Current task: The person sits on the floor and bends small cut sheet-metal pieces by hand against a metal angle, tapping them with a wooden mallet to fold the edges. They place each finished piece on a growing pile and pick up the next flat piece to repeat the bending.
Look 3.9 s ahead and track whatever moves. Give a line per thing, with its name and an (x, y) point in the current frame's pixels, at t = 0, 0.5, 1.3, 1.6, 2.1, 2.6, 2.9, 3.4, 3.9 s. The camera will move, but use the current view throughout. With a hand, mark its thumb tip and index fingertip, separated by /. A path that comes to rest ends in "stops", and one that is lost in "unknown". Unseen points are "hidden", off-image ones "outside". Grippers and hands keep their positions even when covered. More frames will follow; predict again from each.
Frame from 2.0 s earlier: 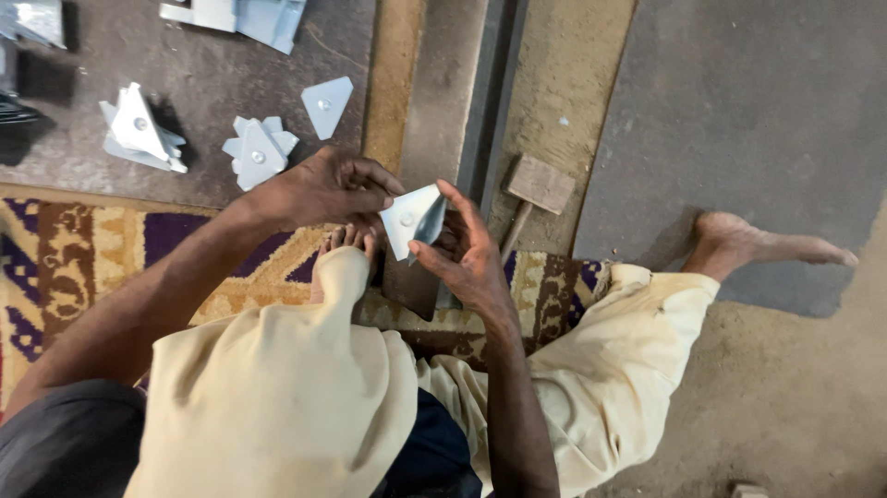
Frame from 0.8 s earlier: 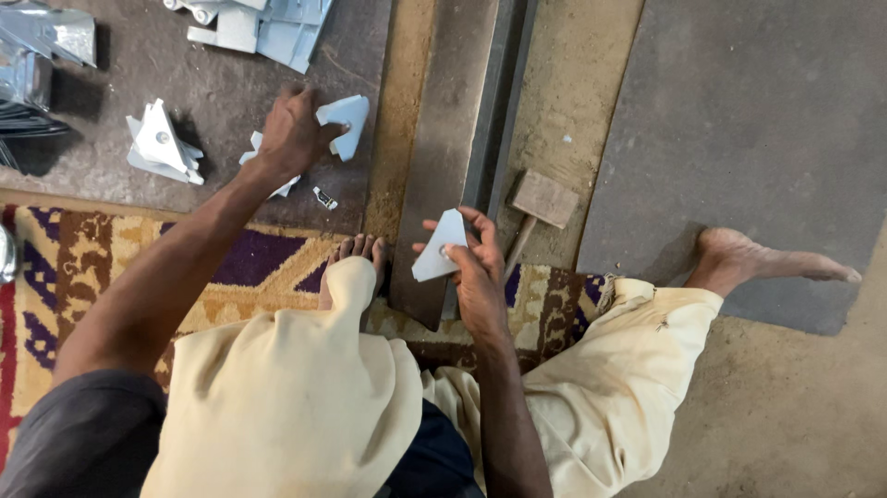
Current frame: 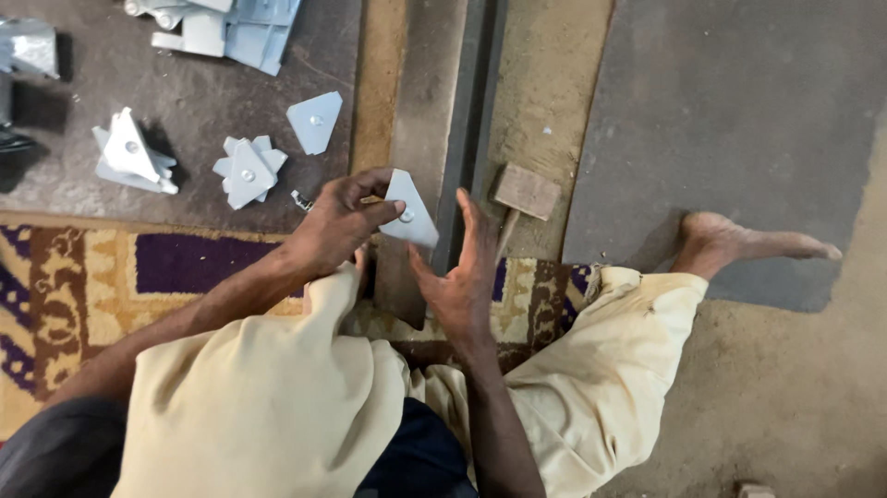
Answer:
wooden mallet: (525, 194) (525, 194) (525, 194) (525, 194) (525, 196) (528, 188) (532, 97) (527, 69) (809, 84)
triangular sheet-metal piece: (407, 212) (420, 202) (435, 184) (430, 87) (446, 88) stops
left hand: (400, 205)/(410, 190) (412, 204)/(416, 173) (422, 135)/(414, 181) (420, 40)/(414, 86) (443, 40)/(438, 77) (446, 41)/(438, 79) (447, 40)/(439, 73) (442, 45)/(433, 67) (443, 44)/(436, 84)
right hand: (405, 246)/(458, 191) (422, 242)/(439, 213) (417, 229)/(441, 204) (484, 243)/(500, 230) (481, 277)/(497, 280) (503, 272)/(494, 284) (494, 218)/(485, 232) (508, 188)/(494, 215) (625, 256)/(575, 256)

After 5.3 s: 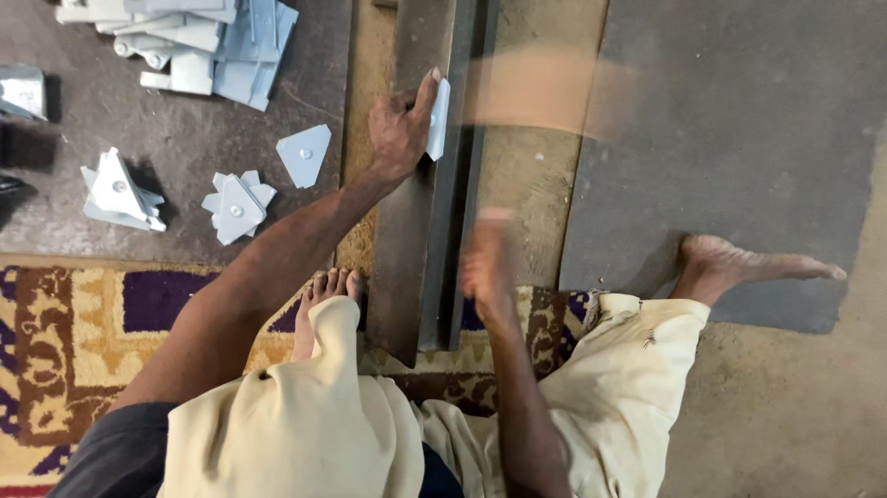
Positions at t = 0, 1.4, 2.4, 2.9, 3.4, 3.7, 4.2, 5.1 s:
wooden mallet: (534, 94) (727, 58) (828, 173) (629, 70) (589, 84) (552, 107) (561, 160) (552, 201)
triangular sheet-metal piece: (438, 119) (474, 66) (465, 82) (465, 80) (466, 77) (465, 78) (466, 82) (75, 152)
left hand: (433, 90)/(426, 96) (465, 34)/(454, 45) (441, 11)/(432, 58) (439, 20)/(433, 66) (441, 11)/(424, 46) (442, 13)/(433, 56) (465, 15)/(449, 64) (185, 133)/(170, 98)
right hand: (531, 213)/(499, 239) (587, 196)/(550, 220) (644, 252)/(599, 246) (592, 192)/(544, 216) (569, 196)/(543, 230) (570, 227)/(537, 250) (531, 266)/(524, 303) (504, 288)/(512, 314)

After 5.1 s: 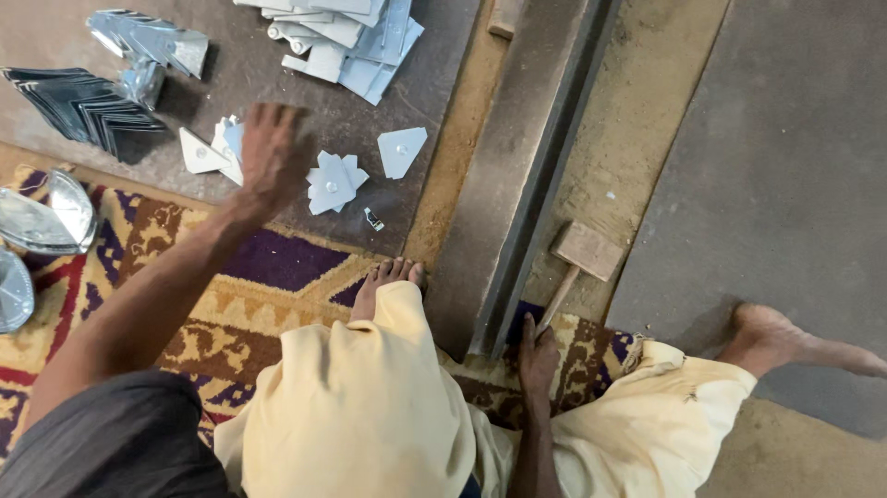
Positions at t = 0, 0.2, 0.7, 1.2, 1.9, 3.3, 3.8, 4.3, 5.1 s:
wooden mallet: (586, 252) (586, 253) (589, 251) (613, 258) (613, 258) (600, 246) (876, 153) (614, 160) (832, 248)
triangular sheet-metal piece: (401, 149) (401, 149) (432, 147) (536, 218) (537, 228) (533, 143) stops
left hand: (312, 141)/(309, 114) (398, 164)/(373, 125) (432, 155)/(426, 125) (530, 231)/(545, 185) (515, 246)/(531, 209) (535, 104)/(522, 136) (534, 108)/(521, 138) (534, 114)/(529, 110) (531, 113)/(512, 137)
right hand: (529, 317)/(530, 341) (529, 318)/(531, 341) (534, 316)/(542, 333) (504, 254)/(554, 225) (517, 264)/(551, 236) (566, 311)/(547, 332) (678, 295)/(620, 287) (582, 267)/(551, 293) (643, 303)/(600, 308)

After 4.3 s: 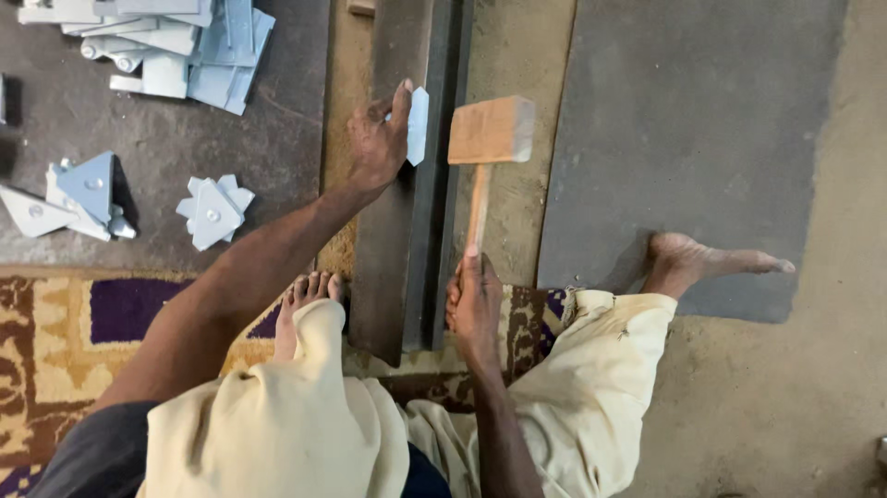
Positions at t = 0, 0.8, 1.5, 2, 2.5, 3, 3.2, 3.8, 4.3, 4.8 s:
wooden mallet: (489, 133) (693, 181) (682, 138) (533, 155) (525, 132) (487, 164) (599, 169) (629, 198) (507, 119) (635, 194)
left hand: (404, 98)/(401, 93) (407, 96)/(397, 124) (404, 106)/(402, 90) (404, 94)/(393, 133) (404, 100)/(395, 123) (396, 77)/(394, 117) (400, 75)/(391, 109) (394, 81)/(387, 110) (393, 78)/(386, 106) (391, 73)/(386, 108)
right hand: (483, 247)/(463, 278) (546, 270)/(510, 283) (543, 256)/(507, 263) (511, 261)/(479, 283) (497, 227)/(467, 250) (471, 257)/(459, 284) (552, 271)/(515, 281) (538, 258)/(503, 273) (497, 218)/(470, 238) (538, 240)/(509, 250)

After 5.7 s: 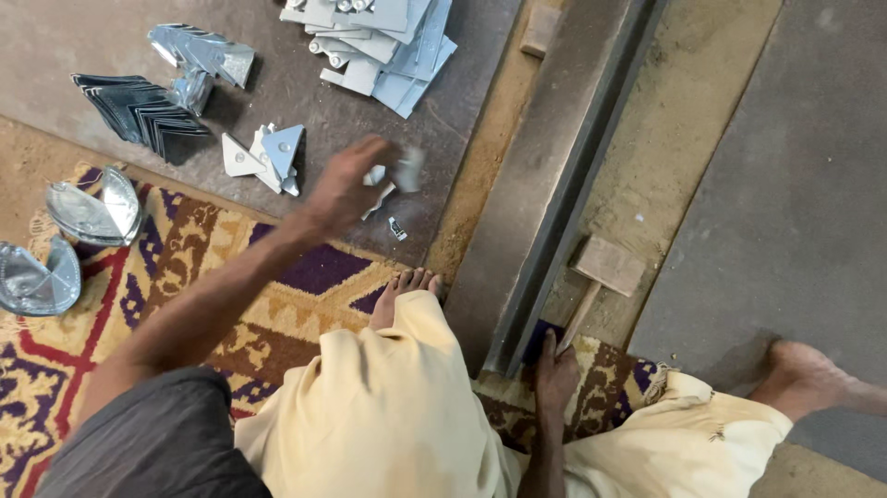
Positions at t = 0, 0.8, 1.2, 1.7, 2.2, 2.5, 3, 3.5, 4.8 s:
wooden mallet: (608, 267) (612, 267) (612, 268) (611, 268) (611, 268) (611, 267) (613, 268) (612, 267) (633, 276)
triangular sheet-metal piece: (402, 169) (280, 144) stops
triangular sheet-metal piece: hidden (363, 190) (360, 204) (432, 151) (440, 151) (435, 152) (412, 140) (424, 151) (553, 255)
left hand: (394, 177)/(402, 160) (368, 203)/(358, 154) (367, 200)/(359, 174) (434, 159)/(422, 155) (445, 174)/(423, 134) (436, 168)/(422, 135) (421, 127)/(414, 112) (429, 169)/(416, 129) (531, 272)/(551, 233)
right hand: (550, 334)/(550, 362) (550, 336)/(552, 357) (551, 336)/(553, 357) (553, 337)/(552, 357) (552, 336)/(553, 358) (551, 336)/(552, 357) (553, 336)/(554, 355) (553, 336)/(556, 355) (525, 287)/(567, 264)

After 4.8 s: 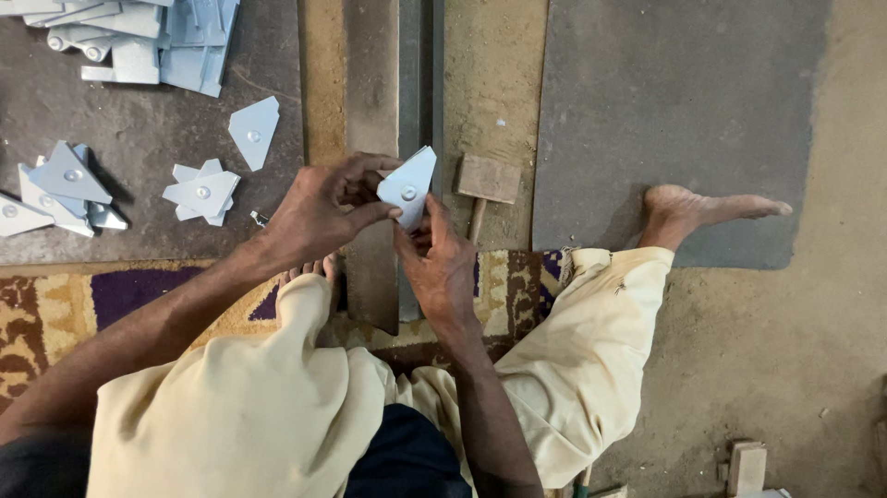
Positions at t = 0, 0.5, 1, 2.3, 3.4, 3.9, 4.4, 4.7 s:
wooden mallet: (488, 181) (488, 181) (488, 181) (488, 181) (485, 137) (732, 58) (744, 56) (531, 95)
triangular sheet-metal piece: (407, 188) (406, 190) (408, 189) (394, 164) (392, 97) stops
left hand: (389, 212)/(393, 167) (389, 191)/(395, 162) (387, 217)/(396, 162) (378, 119)/(381, 155) (380, 54)/(377, 94) (378, 60)/(382, 98) (378, 59)/(383, 91) (371, 41)/(377, 62)
right hand: (393, 229)/(425, 191) (399, 229)/(423, 191) (403, 233)/(424, 196) (399, 226)/(422, 193) (467, 236)/(454, 260) (550, 227)/(503, 228) (569, 242)/(521, 245) (501, 227)/(480, 253)

